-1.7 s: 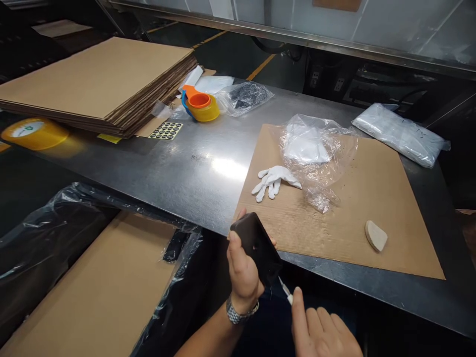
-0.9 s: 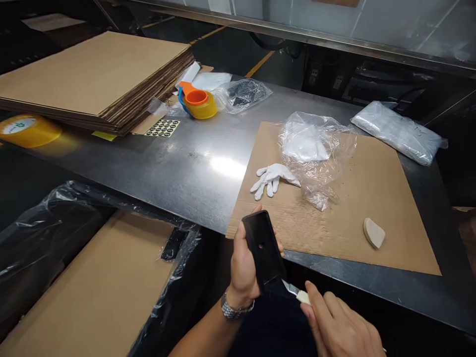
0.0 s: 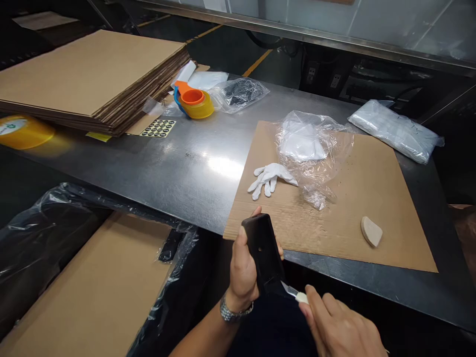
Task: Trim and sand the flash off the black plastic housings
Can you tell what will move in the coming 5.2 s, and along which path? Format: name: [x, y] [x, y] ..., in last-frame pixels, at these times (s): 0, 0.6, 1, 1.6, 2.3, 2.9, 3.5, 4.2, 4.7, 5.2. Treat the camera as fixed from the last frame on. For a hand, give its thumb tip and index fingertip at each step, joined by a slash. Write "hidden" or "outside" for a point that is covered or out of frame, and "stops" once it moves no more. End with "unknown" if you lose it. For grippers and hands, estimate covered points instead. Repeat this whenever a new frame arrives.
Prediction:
black plastic housing: [263, 252] [266, 253] [267, 253] [266, 246] [288, 257] [301, 291] [303, 279] [287, 255] [284, 231] [281, 226]
cream-handled utility knife: [304, 299] [308, 295] [305, 294] [312, 319] [345, 224] stops
left hand: [243, 226]/[257, 208] [251, 222]/[262, 209] [252, 222]/[263, 209] [251, 218]/[263, 205] [284, 228]/[296, 243] [295, 246]/[320, 282] [294, 243]/[303, 241] [282, 225]/[305, 247] [273, 209]/[296, 221] [270, 205]/[292, 215]
right hand: [308, 310]/[309, 288] [313, 304]/[317, 313] [309, 300]/[316, 312] [308, 288]/[301, 322] [285, 291]/[275, 277] [314, 245]/[308, 230] [309, 245]/[306, 265] [305, 284]/[298, 234] [289, 272]/[279, 258] [297, 256]/[285, 250]

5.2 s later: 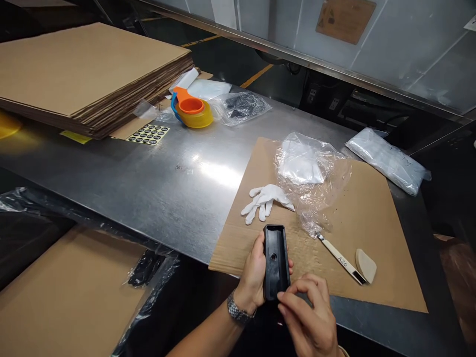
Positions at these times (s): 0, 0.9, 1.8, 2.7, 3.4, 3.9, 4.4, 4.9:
black plastic housing: [275, 262] [280, 270] [284, 249] [284, 249] [284, 249] [284, 249] [284, 249] [288, 261]
small clear plastic bag: hidden hidden [301, 166] [319, 175] [326, 186] [315, 202] [299, 217] [280, 234]
left hand: [265, 234]/[288, 249] [275, 239]/[296, 261] [272, 226]/[273, 215] [318, 183]/[324, 163] [329, 184]/[325, 188] [325, 214]/[317, 223] [291, 225]/[298, 216] [270, 240]/[273, 243]
right hand: [292, 304]/[279, 298] [327, 274]/[319, 284] [299, 168]/[300, 164] [329, 173]/[324, 171] [333, 192]/[335, 195] [316, 217]/[326, 224] [302, 227]/[295, 230] [304, 278]/[302, 285]

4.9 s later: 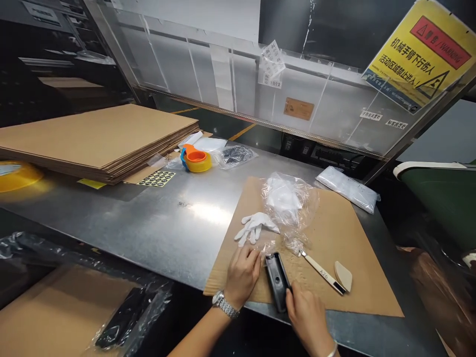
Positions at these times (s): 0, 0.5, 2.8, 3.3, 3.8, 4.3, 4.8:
black plastic housing: [277, 282] [291, 312] hidden hidden hidden hidden hidden
black plastic housing: hidden hidden outside outside [320, 266] [293, 291] [287, 302]
beige wedge-shaped sanding block: [343, 276] [343, 276] hidden hidden hidden [348, 259] [324, 295]
small clear plastic bag: [267, 250] [276, 264] hidden hidden hidden hidden hidden
left hand: [259, 255]/[262, 259] [274, 274]/[279, 276] unknown
right hand: [290, 289]/[290, 300] [299, 312]/[298, 333] unknown

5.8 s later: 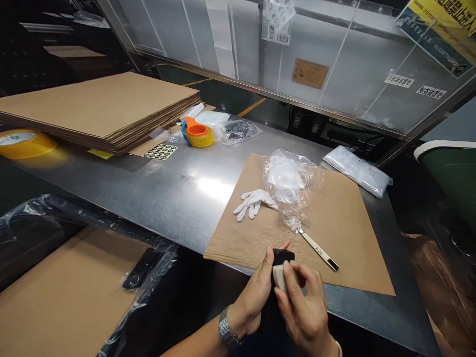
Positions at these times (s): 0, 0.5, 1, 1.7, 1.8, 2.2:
black plastic housing: [277, 278] [273, 293] [270, 282] [268, 282] [271, 285] [279, 299]
beige wedge-shaped sanding block: [280, 277] [275, 276] [276, 306] [340, 247] stops
left hand: [270, 245]/[285, 242] [275, 255]/[288, 247] [264, 245]/[279, 253] [278, 267]/[277, 246] [281, 273]/[281, 251] [285, 300]/[283, 266]
right hand: [286, 292]/[289, 267] [279, 288]/[276, 263] [278, 321]/[278, 292] [336, 245]/[340, 239] [338, 243]/[342, 238] [293, 286]/[289, 278]

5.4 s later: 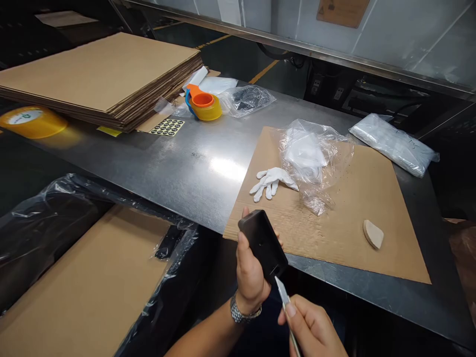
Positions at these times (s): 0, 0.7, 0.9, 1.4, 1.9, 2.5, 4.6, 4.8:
black plastic housing: [263, 245] [256, 250] [255, 253] [265, 248] [276, 258] [275, 256] [281, 257] [283, 257]
cream-handled utility knife: [290, 319] [299, 310] [301, 308] [306, 302] [304, 295] [316, 306] [307, 338] [321, 317]
left hand: [240, 231]/[245, 212] [225, 244]/[227, 215] [222, 253]/[222, 222] [248, 227]/[253, 214] [262, 233]/[267, 223] [261, 230]/[269, 219] [267, 230]/[273, 218] [274, 229]/[295, 235]

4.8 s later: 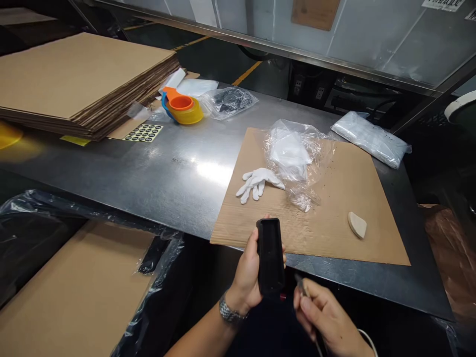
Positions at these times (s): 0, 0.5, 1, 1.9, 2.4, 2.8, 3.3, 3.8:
black plastic housing: [270, 256] [285, 268] [290, 285] [288, 286] [281, 269] [280, 267] [286, 272] [304, 278]
cream-handled utility knife: [309, 309] [296, 300] [312, 255] [319, 259] [311, 342] [302, 348] outside [332, 277]
left hand: [260, 229]/[281, 233] [282, 243]/[299, 264] [286, 249]/[305, 277] [285, 252]/[305, 272] [272, 242]/[295, 261] [268, 241]/[291, 258] [273, 240]/[297, 259] [308, 300]/[307, 253]
right hand: [300, 299]/[293, 314] [277, 303]/[286, 303] [297, 251]/[297, 251] [302, 245]/[301, 246] [295, 315]/[283, 304] [287, 315]/[278, 300] [286, 336]/[277, 339] [310, 268]/[306, 253]

